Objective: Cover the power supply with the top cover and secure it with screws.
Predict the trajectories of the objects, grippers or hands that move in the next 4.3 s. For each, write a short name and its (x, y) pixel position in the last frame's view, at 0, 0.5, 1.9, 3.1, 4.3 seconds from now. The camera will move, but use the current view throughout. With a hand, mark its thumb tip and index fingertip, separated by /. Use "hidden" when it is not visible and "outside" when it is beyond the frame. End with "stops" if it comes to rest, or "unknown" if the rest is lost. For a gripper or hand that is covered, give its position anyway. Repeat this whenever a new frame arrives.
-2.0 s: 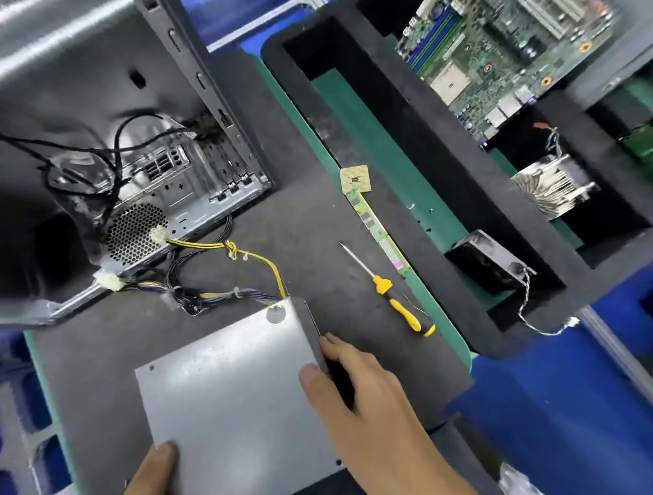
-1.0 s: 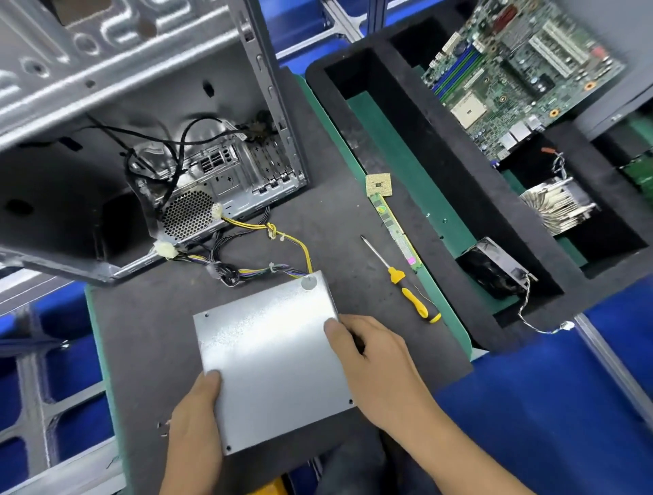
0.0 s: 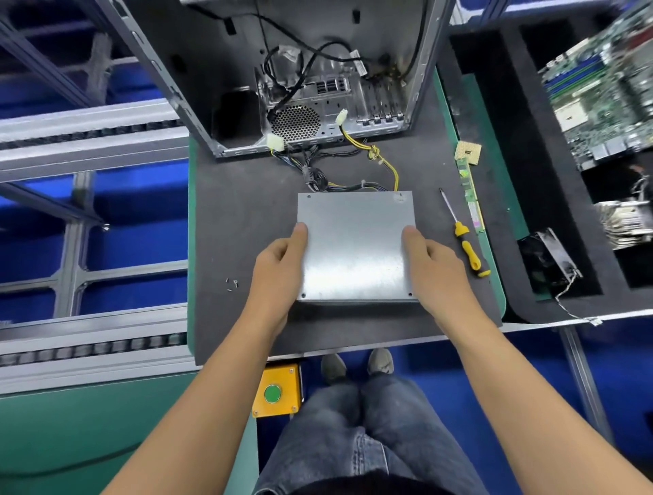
grey metal power supply with top cover: (356, 247) (355, 248) (346, 247) (360, 233) (355, 215)
yellow and black screwdriver: (463, 234) (463, 234) (463, 234) (463, 234) (489, 203)
left hand: (301, 223)/(308, 258) (305, 224)/(291, 268) (313, 195)/(301, 236) (221, 287)/(220, 282) (278, 238)/(284, 232)
right hand: (409, 227)/(421, 266) (408, 227)/(419, 270) (365, 202)/(390, 216) (363, 299)/(339, 234) (490, 211)/(497, 202)

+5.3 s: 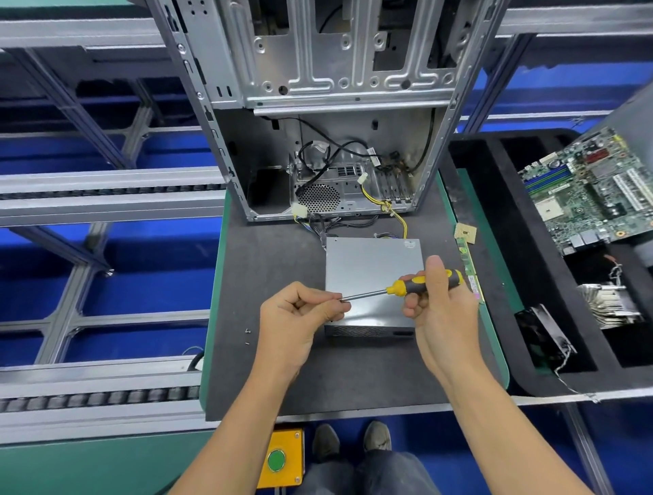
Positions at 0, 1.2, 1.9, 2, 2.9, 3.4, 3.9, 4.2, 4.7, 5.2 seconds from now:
yellow and black screwdriver: (403, 287) (392, 292) (391, 285) (391, 287) (349, 294) (335, 302) (330, 308) (330, 306) (337, 304) (346, 298)
small silver screw: (340, 299) (334, 312) (333, 316) (333, 318) hidden hidden hidden hidden (327, 329) (329, 324)
left hand: (347, 305)/(335, 299) (341, 316)/(329, 301) (343, 333)/(327, 295) (336, 332)/(325, 299) (328, 324)/(323, 305) (327, 324)/(325, 300) (335, 322)/(327, 298) (334, 326)/(329, 296) (336, 330)/(318, 278) (330, 347)/(330, 243)
right hand: (432, 257)/(414, 276) (385, 271)/(388, 282) (365, 287)/(384, 287) (366, 289)/(384, 288) (330, 305)/(338, 293) (306, 326)/(325, 268) (311, 289)/(328, 269) (315, 290)/(336, 276) (334, 284)/(340, 280) (351, 293)/(341, 282)

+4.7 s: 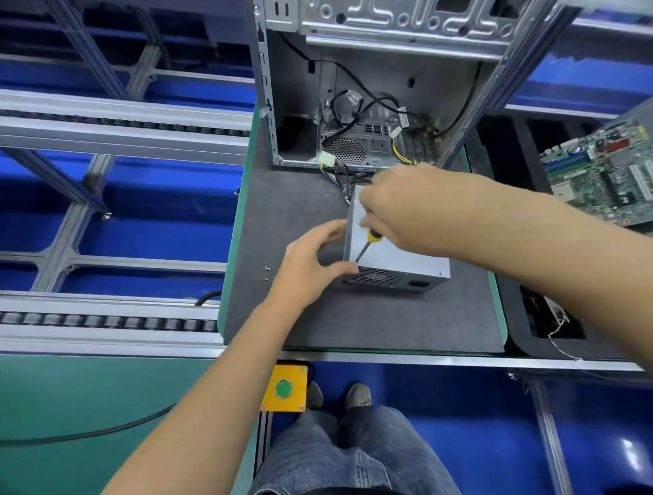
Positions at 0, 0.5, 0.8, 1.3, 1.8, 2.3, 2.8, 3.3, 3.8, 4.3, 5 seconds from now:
yellow and black screwdriver: (374, 235) (384, 230) (385, 232) (386, 239) (381, 239) (379, 247) (376, 245) (386, 237) (380, 241) (407, 213) (394, 223)
left hand: (358, 271)/(346, 222) (350, 287)/(357, 191) (356, 287)/(359, 195) (307, 242)/(305, 220) (267, 267)/(270, 265) (271, 254)/(271, 259) (309, 250)/(306, 241) (323, 243)/(328, 243) (335, 248)/(336, 239) (335, 244)/(344, 240) (329, 241)/(333, 238)
right hand: (373, 217)/(379, 214) (388, 228)/(379, 217) (389, 232)/(381, 225) (368, 228)/(397, 217) (381, 234)/(383, 233) (365, 234)/(392, 221) (374, 229)/(378, 226) (387, 234)/(384, 220) (359, 212)/(390, 212) (434, 191)/(438, 216) (417, 196)/(414, 220)

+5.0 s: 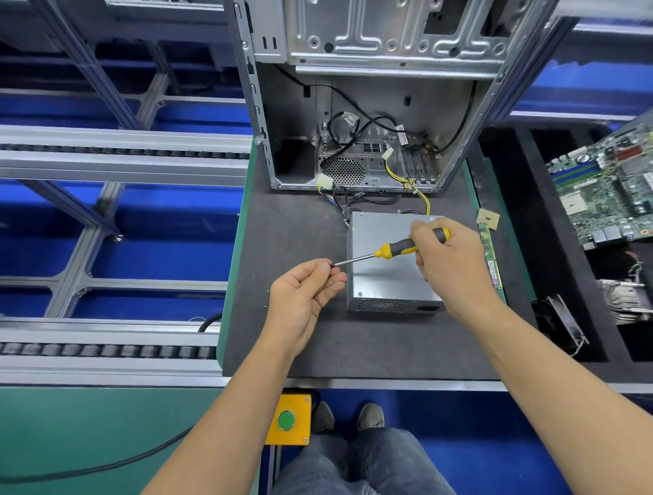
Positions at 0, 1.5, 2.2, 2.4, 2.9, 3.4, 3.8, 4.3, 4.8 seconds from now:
yellow and black screwdriver: (392, 249) (414, 180) (397, 174) (383, 177) (379, 166) (369, 175) (375, 179) (374, 170) (381, 172)
small silver screw: (333, 265) (361, 214) (363, 218) (363, 219) (362, 214) stops
left hand: (326, 268)/(331, 265) (367, 226)/(360, 200) (366, 225)/(365, 209) (364, 220)/(365, 211) (364, 215)/(363, 214) (371, 227)/(365, 210) (373, 218)/(366, 201) (384, 174)/(375, 166) (396, 193)/(385, 165)
right hand: (415, 221)/(412, 247) (388, 185)/(393, 190) (373, 190)/(382, 189) (363, 195)/(371, 190) (360, 179)/(366, 119) (361, 168)/(370, 152) (363, 165)/(374, 151) (375, 162)/(375, 154) (383, 140)/(393, 139)

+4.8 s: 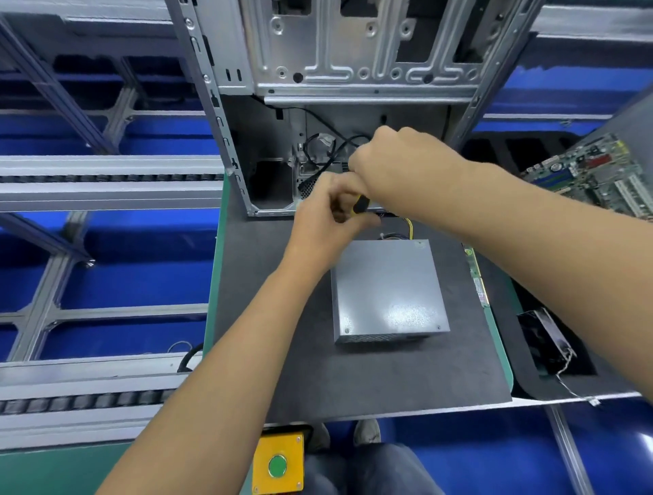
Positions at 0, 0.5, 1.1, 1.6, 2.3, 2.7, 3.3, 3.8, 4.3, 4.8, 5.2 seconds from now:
yellow and black screwdriver: (360, 205) (345, 194) (358, 205) (347, 193) (356, 199) (354, 198) (391, 195) (401, 240) (385, 274) (398, 278) (419, 280)
small silver screw: hidden hidden hidden hidden hidden hidden (248, 331) (280, 309) (318, 282) (334, 289) (360, 288)
left hand: (378, 224)/(364, 198) (363, 207)/(350, 191) (370, 214)/(359, 197) (361, 212)/(359, 200) (350, 213)/(341, 184) (354, 215)/(345, 177) (230, 284)/(237, 279) (252, 323)/(252, 326) (314, 289)/(308, 274) (333, 293)/(322, 277) (356, 294)/(346, 277)
right hand: (360, 172)/(370, 171) (344, 191)/(345, 178) (353, 185)/(363, 176) (345, 192)/(340, 181) (350, 196)/(348, 185) (353, 193)/(348, 182) (397, 175)/(408, 190) (417, 229)/(421, 239) (403, 254)/(420, 273) (417, 256)/(426, 279) (439, 251)/(424, 268)

